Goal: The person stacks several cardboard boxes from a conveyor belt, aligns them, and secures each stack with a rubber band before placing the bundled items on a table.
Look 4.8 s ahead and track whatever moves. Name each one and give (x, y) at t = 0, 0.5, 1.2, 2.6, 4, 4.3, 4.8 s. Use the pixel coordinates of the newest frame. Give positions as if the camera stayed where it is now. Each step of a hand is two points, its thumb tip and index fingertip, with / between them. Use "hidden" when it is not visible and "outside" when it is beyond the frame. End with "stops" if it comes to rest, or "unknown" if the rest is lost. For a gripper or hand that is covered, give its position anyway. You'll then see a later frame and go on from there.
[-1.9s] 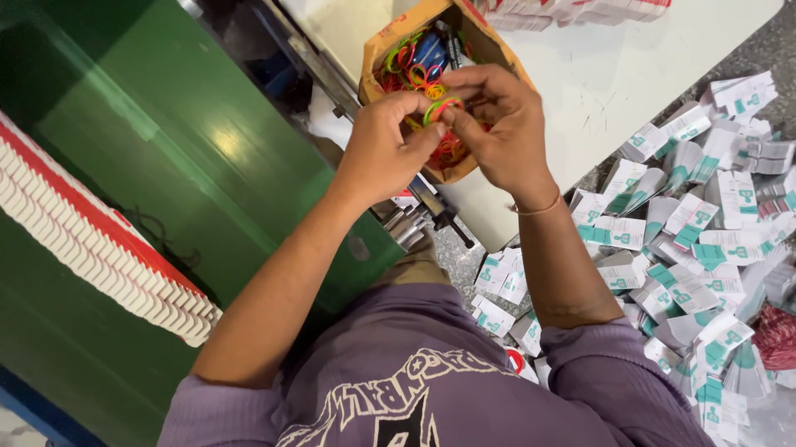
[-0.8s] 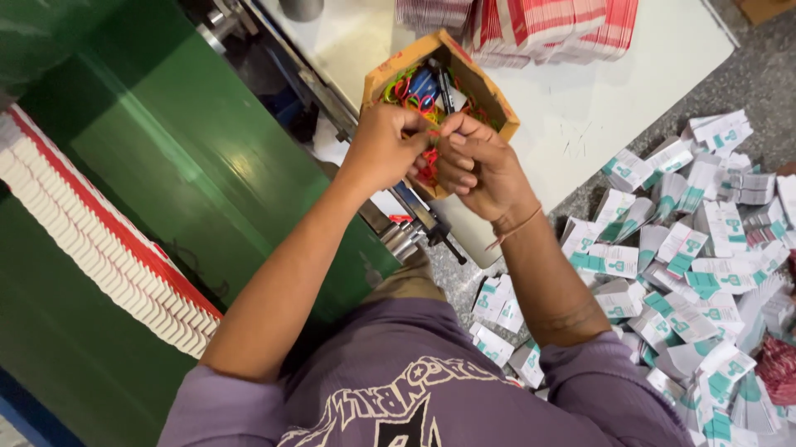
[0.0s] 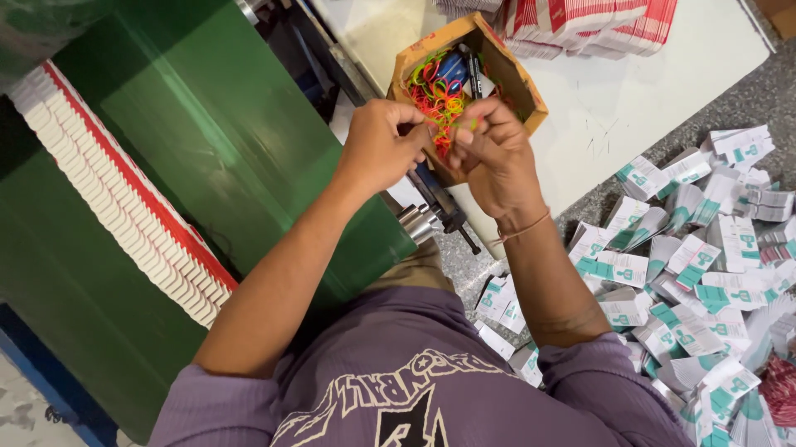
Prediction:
bunch of colored rubber bands: (468, 125) (451, 138) (347, 266) (65, 158) (208, 64) (191, 52) (135, 37)
stack of red-white flat cartons: (131, 205) (131, 205) (131, 205) (36, 271) (96, 93) (77, 81) (62, 114)
left hand: (428, 125)/(431, 130) (424, 154)/(420, 162) (249, 345)/(250, 328) (118, 232)/(60, 206) (198, 116)/(83, 32) (193, 109)/(70, 32) (160, 126)/(63, 77)
right hand: (462, 132)/(472, 118) (428, 151)/(434, 123) (361, 263)/(331, 256) (84, 226)/(28, 183) (209, 186)/(138, 69) (205, 187)/(119, 58) (135, 152)/(106, 14)

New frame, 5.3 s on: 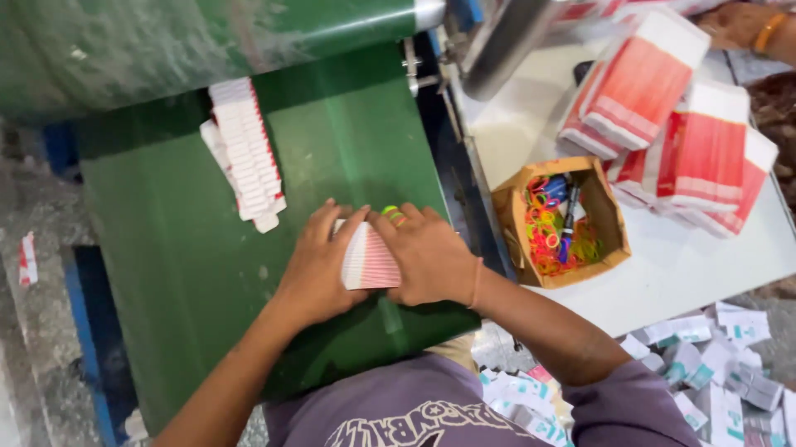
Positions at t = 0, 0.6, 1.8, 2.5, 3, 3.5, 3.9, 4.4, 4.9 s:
bunch of colored rubber bands: (393, 214) (419, 215) hidden hidden hidden hidden hidden (440, 215) hidden
stack of red-white flat cartons: (371, 257) (390, 261) (427, 338) (424, 319) (414, 308) (407, 266) (419, 241) (388, 239) outside
left hand: (370, 293)/(363, 207) (352, 245)/(352, 204) (370, 307)/(379, 298) (366, 293)/(369, 293) (338, 301)/(344, 229) (400, 347)/(400, 311) (360, 333)/(359, 307) (351, 281)/(351, 265) (360, 301)/(361, 284)
right hand: (393, 291)/(374, 218) (410, 292)/(411, 235) (457, 366)/(398, 303) (460, 348)/(392, 281) (425, 358)/(408, 270) (414, 276)/(381, 253) (428, 242)/(404, 219) (390, 274)/(414, 222) (675, 282)/(707, 257)

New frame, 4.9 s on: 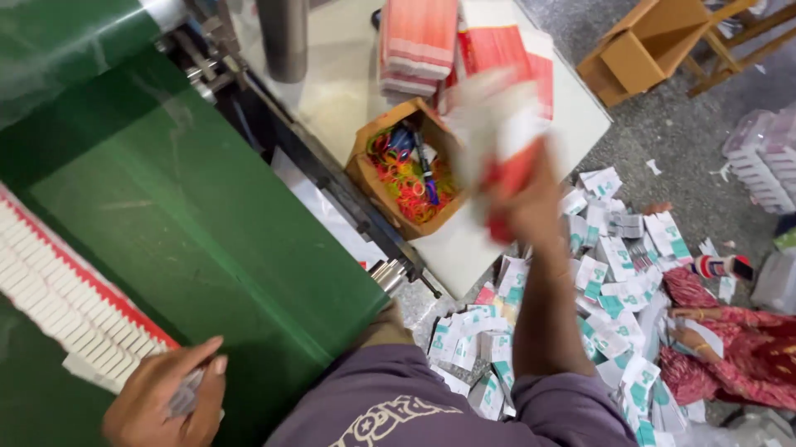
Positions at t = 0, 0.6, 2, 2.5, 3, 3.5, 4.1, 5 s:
bunch of colored rubber bands: hidden hidden hidden (262, 322) (250, 342) hidden hidden (20, 244)
stack of red-white flat cartons: (500, 149) (579, 32) (518, 96) stops
stack of red-white flat cartons: (75, 298) (75, 298) (75, 298) (75, 298) (75, 298) (75, 298) (152, 353) (114, 329)
left hand: (220, 361)/(210, 344) (245, 378)/(227, 358) (242, 367)/(240, 347) (251, 335)/(256, 320) (218, 363)/(222, 339) (100, 421)/(95, 419) (150, 411)/(158, 371) (64, 327)/outside
right hand: (495, 185)/(509, 152) (559, 32)/(567, 45) (518, 151)/(506, 115) (267, 331)/(232, 311) (256, 349)/(215, 318) (284, 310)/(268, 314) (177, 383)/(182, 325) (34, 297)/outside

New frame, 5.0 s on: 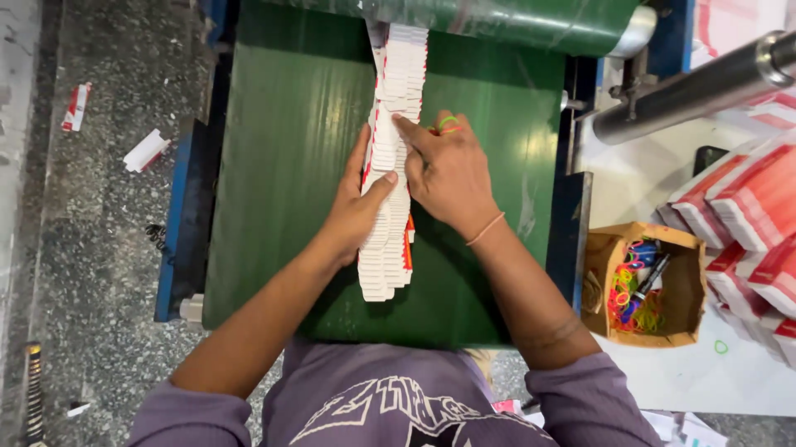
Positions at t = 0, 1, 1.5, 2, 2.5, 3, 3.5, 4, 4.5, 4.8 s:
bunch of colored rubber bands: (449, 123) hidden hidden hidden (545, 145) (542, 197) (540, 255) hidden hidden hidden
stack of red-white flat cartons: (388, 199) (533, 119) (533, 116) (520, 127) (498, 169) (592, 182) (619, 299) (575, 322) (548, 308) (530, 293)
red rubber band: hidden hidden hidden (520, 242) (520, 242) (520, 242) (489, 239) (481, 240) (473, 240) hidden
left hand: (392, 178)/(366, 129) (478, 220)/(526, 117) (487, 212)/(516, 95) (500, 228)/(513, 116) (464, 191)/(510, 108) (500, 263)/(509, 247) (481, 240)/(477, 240) (488, 270)/(482, 272) (429, 175)/(431, 178) (533, 268)/(568, 216)
right hand: (416, 153)/(400, 118) (510, 201)/(574, 115) (499, 195)/(571, 100) (483, 142)/(549, 125) (475, 202)/(521, 152) (561, 223)/(589, 178) (594, 334)/(546, 253) (556, 351)/(505, 273) (527, 344)/(515, 275) (499, 339)/(514, 263)

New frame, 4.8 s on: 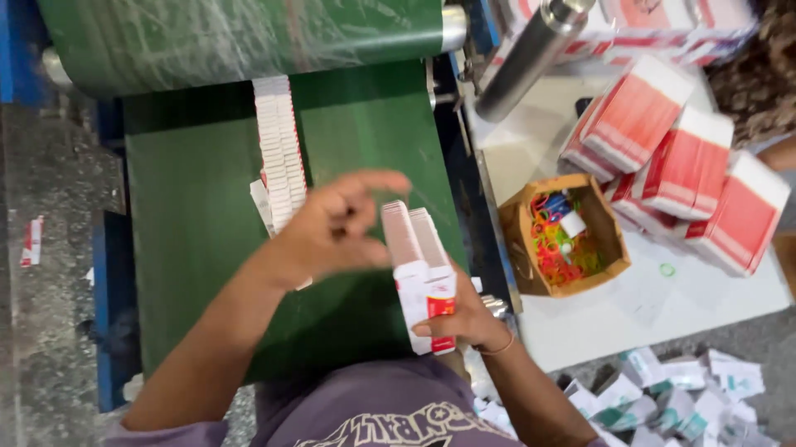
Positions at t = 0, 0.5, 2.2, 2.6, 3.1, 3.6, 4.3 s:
bunch of colored rubber bands: hidden hidden hidden hidden hidden (380, 284) (338, 118)
stack of red-white flat cartons: (420, 276) (477, 223) hidden hidden hidden hidden hidden
stack of red-white flat cartons: (281, 161) (281, 161) (281, 161) (281, 161) (281, 161) (315, 231) (309, 184)
left hand: (382, 249)/(397, 197) (436, 353)/(440, 308) (417, 317)/(426, 297) (409, 313)/(409, 308) (317, 310)/(318, 293) (318, 289)/(306, 266) (304, 171)/(276, 139)
right hand: (426, 330)/(420, 258) (474, 235)/(441, 222) (611, 252)/(585, 225) (420, 309)/(403, 299) (415, 297)/(390, 282) (339, 288)/(347, 255) (289, 156)/(289, 107)

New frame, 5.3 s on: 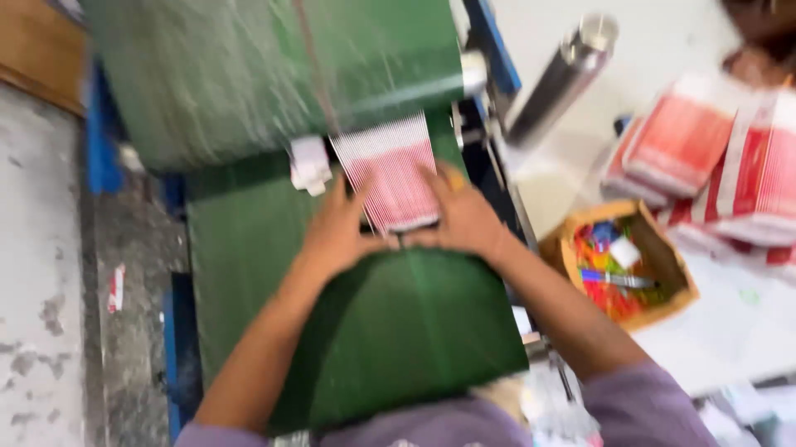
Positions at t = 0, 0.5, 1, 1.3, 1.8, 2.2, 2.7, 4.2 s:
bunch of colored rubber bands: (456, 183) (434, 175) (440, 253) (442, 287) hidden hidden hidden hidden
stack of red-white flat cartons: (389, 174) (379, 172) (401, 280) (410, 319) (422, 361) (407, 395) (423, 379) (422, 262)
left hand: (393, 240)/(374, 160) (398, 267)/(363, 163) (390, 308)/(383, 233) (405, 344)/(408, 278) (409, 327)/(424, 320) (409, 357)/(422, 343) (406, 355)/(420, 341) (410, 378)/(409, 337)
right hand: (404, 237)/(419, 153) (378, 229)/(415, 141) (436, 307)/(411, 236) (440, 340)/(420, 281) (470, 399)/(424, 341) (486, 412)/(418, 375) (505, 403)/(444, 376) (434, 264)/(411, 259)

